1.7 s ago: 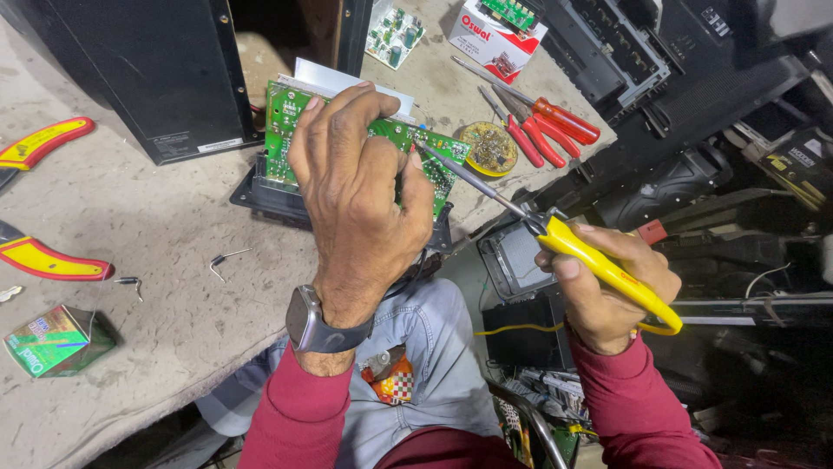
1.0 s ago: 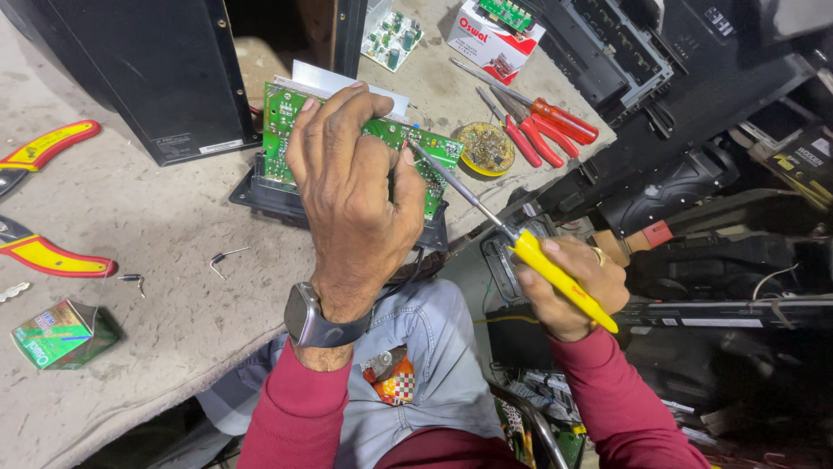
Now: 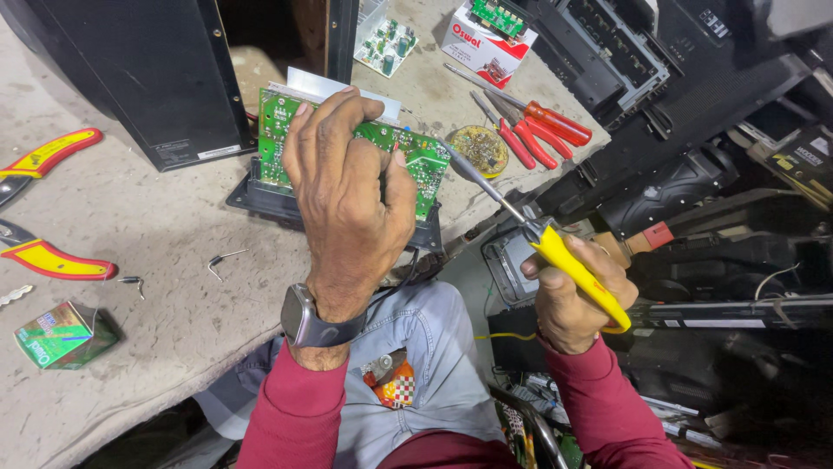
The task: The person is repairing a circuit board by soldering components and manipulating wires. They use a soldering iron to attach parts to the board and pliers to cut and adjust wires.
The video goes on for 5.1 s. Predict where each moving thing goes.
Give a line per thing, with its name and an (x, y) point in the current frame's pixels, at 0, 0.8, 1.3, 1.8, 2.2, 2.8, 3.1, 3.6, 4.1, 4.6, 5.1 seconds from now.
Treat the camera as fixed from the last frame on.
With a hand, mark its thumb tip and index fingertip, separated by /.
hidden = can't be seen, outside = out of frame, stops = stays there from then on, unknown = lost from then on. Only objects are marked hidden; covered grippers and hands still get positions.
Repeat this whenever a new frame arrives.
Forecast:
yellow-handled soldering iron: (549, 244) (534, 241) (523, 248) (518, 237) (589, 224) (680, 235) (668, 252) (601, 204) hidden hidden hidden
green circuit board on black panel: (351, 162) (357, 162) (361, 160) (346, 160) (367, 143) (362, 157) (364, 152) (383, 153) (366, 158) stops
red-handled blade tool: (508, 133) (508, 133) (508, 133) (508, 133) (508, 133) (508, 133) (508, 133) (508, 133) (508, 133) (533, 126) (490, 192)
short red wire: (396, 147) (402, 148) (405, 146) (395, 149) (412, 136) (407, 142) (406, 139) (413, 142) stops
right hand: (554, 281)/(574, 239) (560, 277)/(558, 231) (529, 274)/(547, 239) (534, 259)/(540, 231) (621, 254)/(608, 217) (722, 248)/(685, 237) (708, 246)/(673, 243) (622, 189)/(608, 197) (548, 144)/(554, 134) (547, 100)/(562, 101) (492, 206)/(502, 182)

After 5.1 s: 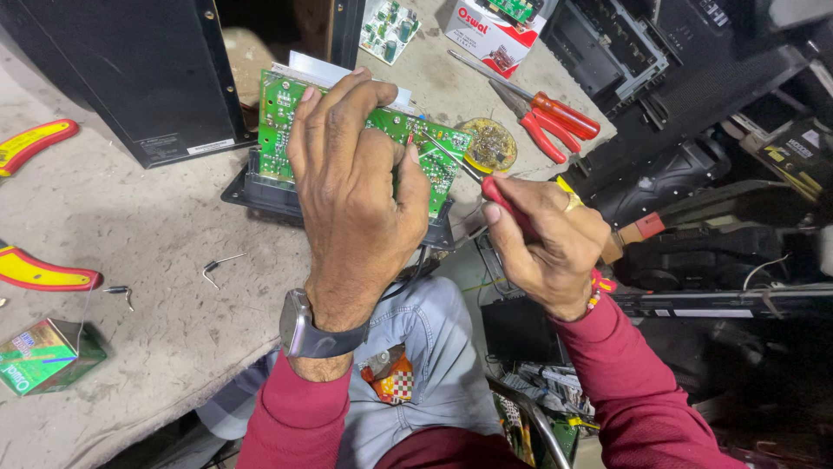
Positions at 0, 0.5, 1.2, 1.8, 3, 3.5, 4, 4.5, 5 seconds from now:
green circuit board on black panel: (358, 149) (355, 150) (357, 153) (362, 142) (357, 150) (357, 180) (343, 187) stops
red-handled blade tool: (488, 186) (480, 182) (472, 183) (490, 204) (497, 194) (484, 220) (485, 256) (469, 248) (459, 249)
short red wire: (410, 139) (409, 141) (406, 146) (379, 131) (320, 173) (401, 223) (428, 261) (426, 282) (413, 286)
left hand: (411, 153)/(397, 155) (411, 153)/(396, 155) (411, 161)/(396, 157) (375, 138)/(364, 155) (319, 180)/(300, 182) (389, 233)/(388, 227) (415, 275)/(417, 266) (419, 302)/(422, 294) (413, 307)/(407, 299)
right hand: (491, 202)/(502, 178) (482, 195)/(490, 172) (488, 209)/(489, 181) (447, 231)/(464, 200) (480, 202)/(470, 195) (460, 220)/(467, 211) (447, 270)/(482, 213) (430, 279)/(470, 209) (420, 282)/(460, 227)

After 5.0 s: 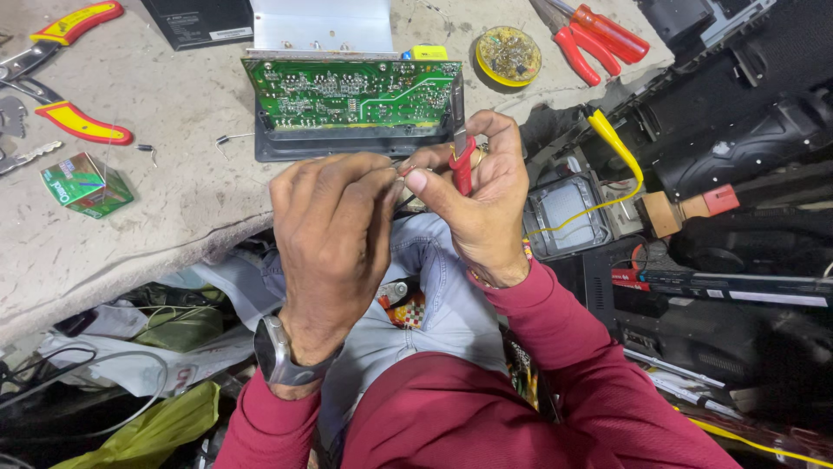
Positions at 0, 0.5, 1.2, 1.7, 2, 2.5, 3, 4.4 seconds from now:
red-handled blade tool: (462, 150) (433, 174) (361, 158) (300, 177) (233, 132) (120, 122) stops
short red wire: (402, 172) (382, 177) (335, 174) (295, 193) (149, 192) (180, 226) (263, 235) (275, 257)
left hand: (396, 188)/(388, 172) (375, 192)/(372, 179) (323, 187)/(318, 171) (282, 202)/(278, 189) (140, 204)/(139, 205) (171, 244)/(168, 238) (242, 245)/(242, 248) (243, 264)/(239, 239)
right hand: (414, 175)/(464, 124) (402, 183)/(458, 145) (358, 182)/(380, 104) (325, 194)/(308, 109) (284, 163)/(276, 94) (208, 233)/(198, 211) (284, 232)/(292, 231) (287, 252)/(303, 257)

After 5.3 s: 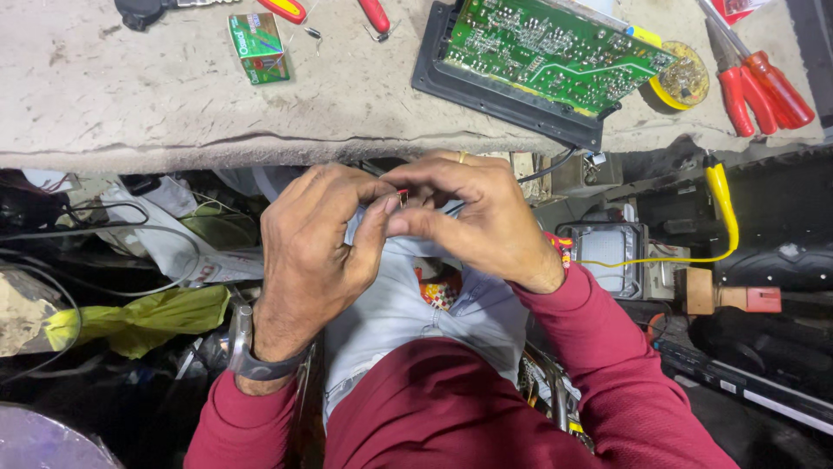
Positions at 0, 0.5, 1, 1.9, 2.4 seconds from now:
short red wire: (402, 194) (395, 186) (388, 196) (372, 194) (378, 193)
left hand: (387, 202)/(382, 194) (379, 193)/(370, 192) (377, 195)/(375, 196) (352, 197)/(348, 196) (373, 212)/(368, 172)
right hand: (392, 225)/(386, 181) (398, 239)/(397, 158) (394, 212)/(388, 178) (388, 199)/(386, 187) (396, 194)/(393, 186)

